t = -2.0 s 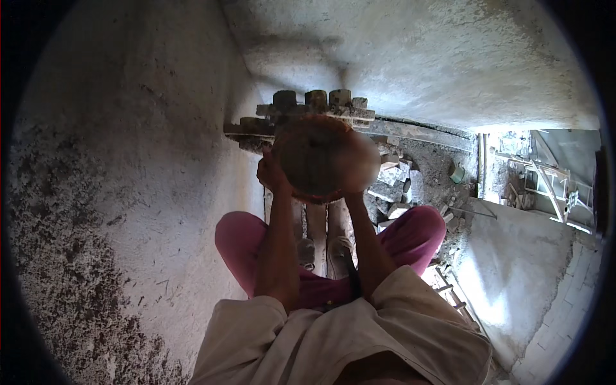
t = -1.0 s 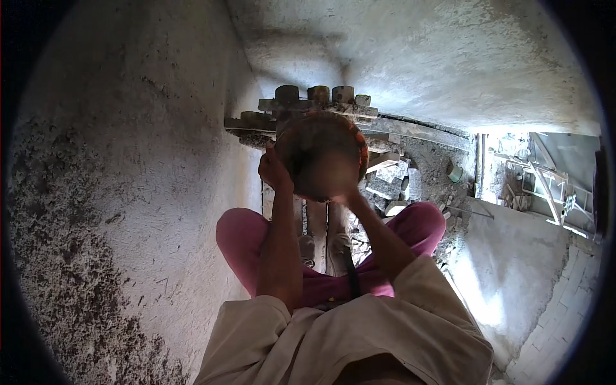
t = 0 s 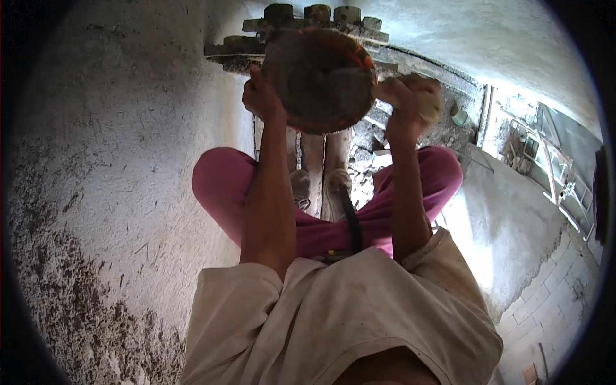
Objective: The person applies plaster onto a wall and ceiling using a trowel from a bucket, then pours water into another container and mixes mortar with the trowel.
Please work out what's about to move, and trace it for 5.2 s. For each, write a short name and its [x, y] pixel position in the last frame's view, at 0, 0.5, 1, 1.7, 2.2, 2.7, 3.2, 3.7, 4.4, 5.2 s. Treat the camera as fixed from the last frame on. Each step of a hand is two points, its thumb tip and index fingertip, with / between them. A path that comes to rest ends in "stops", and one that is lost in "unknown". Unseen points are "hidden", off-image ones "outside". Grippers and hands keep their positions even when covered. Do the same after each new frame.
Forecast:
wooden-handled trowel: [379, 90] [370, 36] [386, 102] [367, 101] [360, 80] [353, 87] [362, 42] [384, 110] [367, 97] [337, 92]
right hand: [392, 85]/[405, 85] [379, 25]/[387, 26] [404, 89]/[413, 93] [379, 87]/[389, 98] [365, 57]/[375, 59] [344, 86]/[360, 84] [360, 23]/[370, 23] [398, 106]/[418, 108] [373, 92]/[389, 89] [334, 83]/[348, 80]

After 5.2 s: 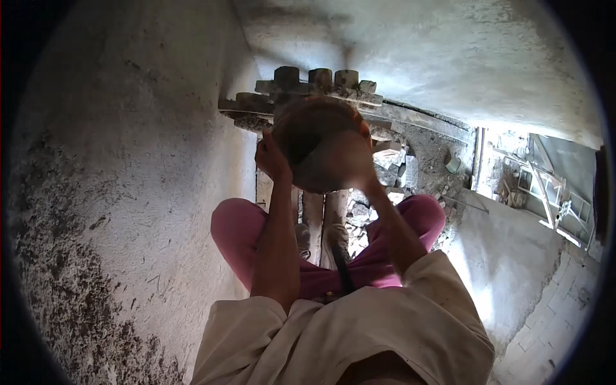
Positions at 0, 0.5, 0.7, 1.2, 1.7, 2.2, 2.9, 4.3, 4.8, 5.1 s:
wooden-handled trowel: [337, 157] [352, 117] [351, 154] [355, 145] [348, 153] [355, 123] [356, 137] [353, 161] [359, 115] [356, 165]
right hand: [334, 149]/[346, 147] [352, 90]/[363, 95] [355, 127]/[363, 131] [351, 130]/[362, 133] [356, 145]/[365, 148] [356, 100]/[364, 105] [350, 121]/[359, 121] [357, 163]/[368, 165] [356, 102]/[372, 98] [358, 160]/[371, 162]

